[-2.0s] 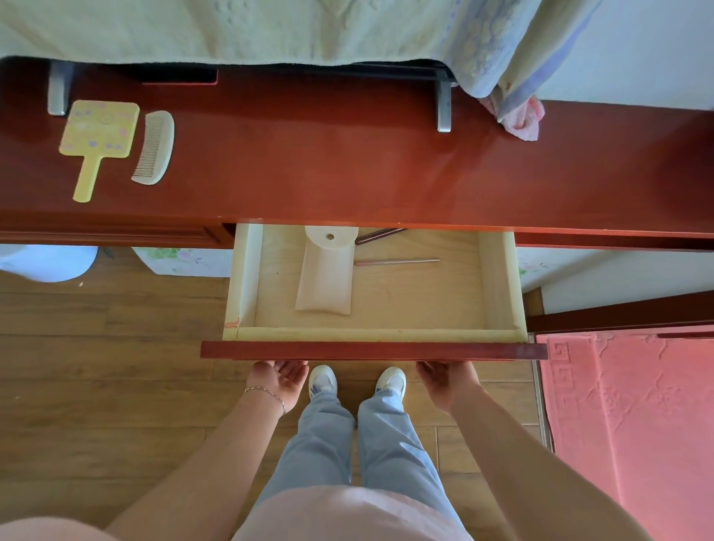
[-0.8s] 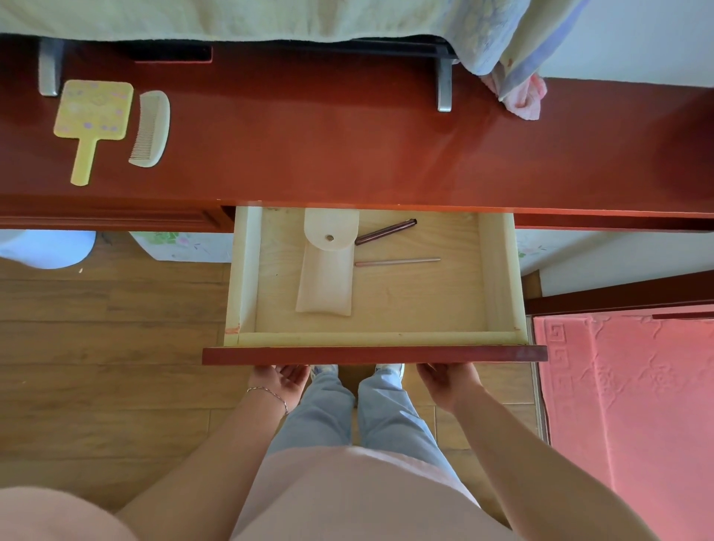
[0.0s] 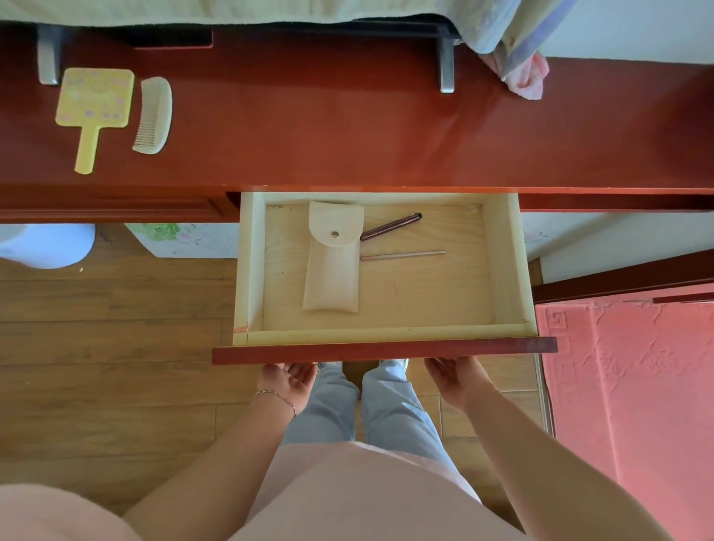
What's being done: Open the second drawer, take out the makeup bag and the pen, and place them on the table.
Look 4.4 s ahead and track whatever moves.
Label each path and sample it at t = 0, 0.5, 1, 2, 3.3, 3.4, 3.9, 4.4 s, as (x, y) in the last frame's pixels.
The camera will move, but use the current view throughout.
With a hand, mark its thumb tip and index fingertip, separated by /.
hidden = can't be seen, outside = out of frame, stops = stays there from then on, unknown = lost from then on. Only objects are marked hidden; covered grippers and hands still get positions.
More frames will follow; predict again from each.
cream makeup bag: (334, 257) (334, 257) (334, 257) (334, 257) (329, 257) (329, 257) (309, 260) (260, 166)

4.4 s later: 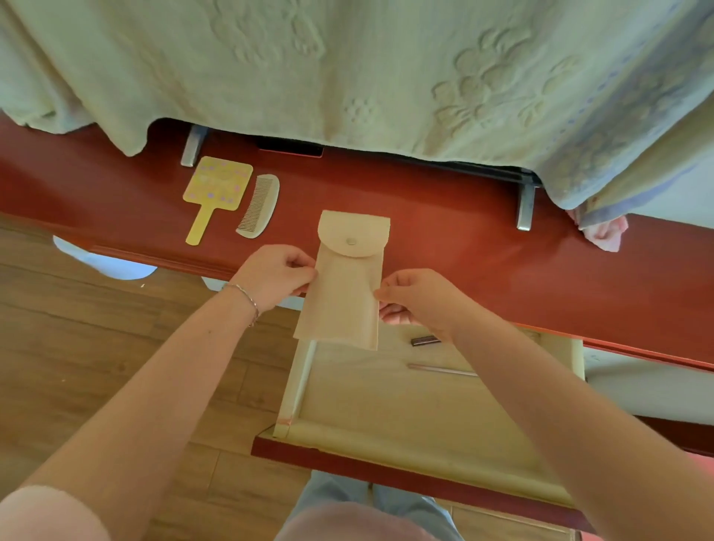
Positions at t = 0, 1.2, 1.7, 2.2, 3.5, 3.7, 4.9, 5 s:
cream makeup bag: (345, 279) (327, 219) (322, 216) stops
dark brown pen: (433, 339) (433, 339) (433, 339) (449, 336) (414, 261) (407, 231) (390, 224) (397, 226)
thin pale pink pencil: (448, 371) (448, 371) (448, 371) (437, 369) (458, 291) (436, 260) (421, 235) (421, 235)
left hand: (313, 269)/(321, 271) (301, 218)/(297, 210) (427, 337)/(425, 339) (437, 333)/(434, 325) (410, 280)/(404, 278) (408, 238)/(399, 241) (396, 228)/(379, 225) (396, 232)/(380, 225)
right hand: (374, 296)/(375, 299) (368, 229)/(361, 235) (465, 346)/(458, 346) (456, 364)/(450, 357) (458, 289)/(459, 289) (435, 255)/(436, 258) (430, 232)/(431, 234) (437, 239)/(438, 235)

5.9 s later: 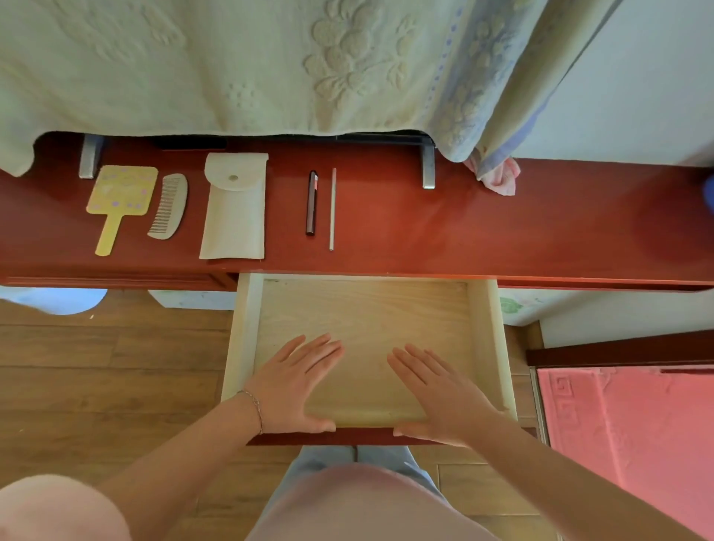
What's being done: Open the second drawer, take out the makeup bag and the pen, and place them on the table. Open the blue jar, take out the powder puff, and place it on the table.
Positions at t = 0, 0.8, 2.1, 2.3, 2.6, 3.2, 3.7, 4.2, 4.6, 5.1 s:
wooden drawer with red front: (366, 355) (367, 336) (367, 305) (366, 300) (367, 297) (367, 289) (367, 282) (367, 279) (394, 287) (394, 287)
left hand: (338, 424)/(338, 348) (330, 408)/(336, 336) (327, 346)/(323, 276) (327, 338)/(323, 270) (326, 329)/(322, 264) (327, 299)/(324, 256) (323, 280)/(325, 256) (322, 276)/(324, 259) (352, 285)/(350, 258) (513, 298)/(515, 269)
right hand: (392, 428)/(396, 365) (411, 417)/(411, 338) (412, 351)/(412, 282) (411, 341)/(413, 273) (411, 332)/(414, 267) (414, 308)/(417, 249) (414, 288)/(417, 244) (414, 278)/(417, 244) (439, 295)/(449, 254) (611, 422)/(657, 381)

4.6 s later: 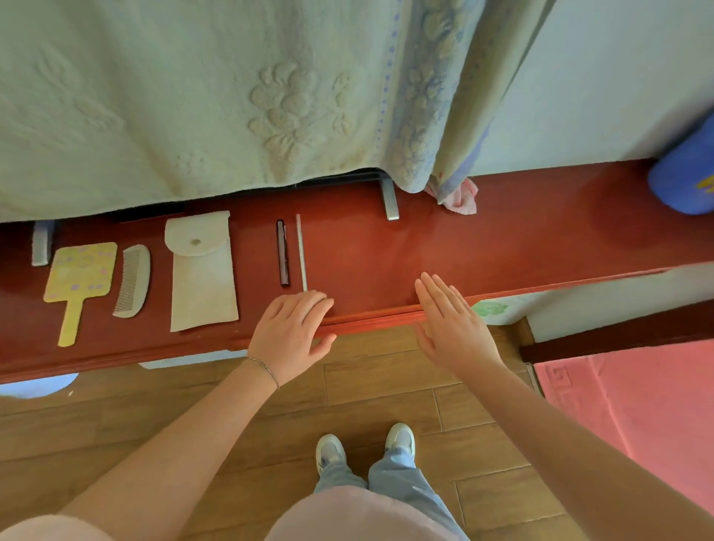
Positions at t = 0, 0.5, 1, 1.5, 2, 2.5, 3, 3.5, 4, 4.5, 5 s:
left hand: (332, 332)/(326, 303) (490, 324)/(488, 292) (669, 341)/(620, 311) (688, 286)/(664, 261) outside/(707, 145) (704, 151)/(687, 139) outside/(703, 124) outside outside outside outside
right hand: (421, 325)/(422, 283) (607, 427)/(641, 379) outside outside outside outside outside outside outside outside outside

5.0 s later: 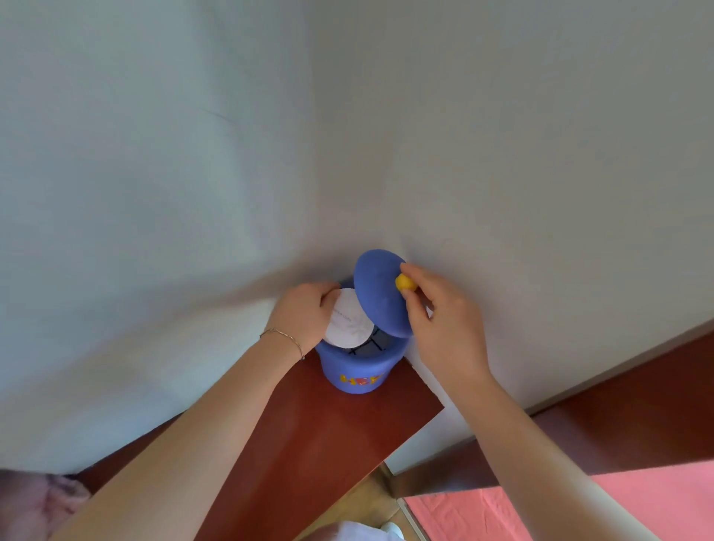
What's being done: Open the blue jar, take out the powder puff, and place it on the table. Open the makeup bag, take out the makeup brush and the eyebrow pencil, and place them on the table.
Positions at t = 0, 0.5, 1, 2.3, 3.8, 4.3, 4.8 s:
blue jar lid with yellow knob: (388, 292) (359, 317) (357, 323) (352, 326) hidden hidden hidden
round white powder puff: (347, 318) (246, 408) (234, 439) (228, 444) (228, 444) hidden hidden
left hand: (335, 287)/(343, 293) (220, 381)/(234, 373) (210, 414)/(223, 404) (181, 438)/(184, 427) outside unknown
right hand: (406, 288)/(399, 268) (369, 311)/(363, 296) (367, 314)/(361, 298) (266, 435)/(251, 402) outside outside outside

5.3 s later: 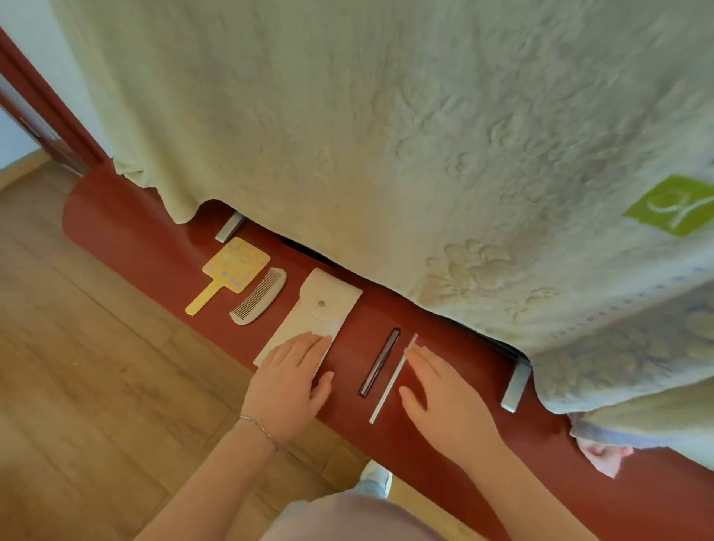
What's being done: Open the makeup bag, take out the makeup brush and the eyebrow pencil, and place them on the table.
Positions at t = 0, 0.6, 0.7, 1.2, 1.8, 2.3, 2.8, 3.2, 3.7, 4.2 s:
cream makeup bag: (310, 323) (310, 323) (310, 323) (309, 327) (313, 330) (308, 328) (289, 324) (263, 321) (258, 325) (251, 334)
left hand: (330, 370)/(327, 346) (324, 349)/(319, 307) (316, 361)/(312, 305) (317, 350)/(303, 289) (310, 337)/(305, 286) (303, 334)/(312, 286) (286, 331)/(295, 290) (246, 330)/(270, 290) (233, 329)/(262, 295) (228, 339)/(255, 303)
right hand: (401, 379)/(403, 337) (372, 346)/(381, 310) (353, 334)/(360, 301) (307, 313)/(325, 288) (325, 340)/(320, 309) (334, 322)/(324, 300) (336, 288)/(330, 293) (357, 268)/(350, 248) (284, 296)/(310, 286) (291, 292)/(296, 294)

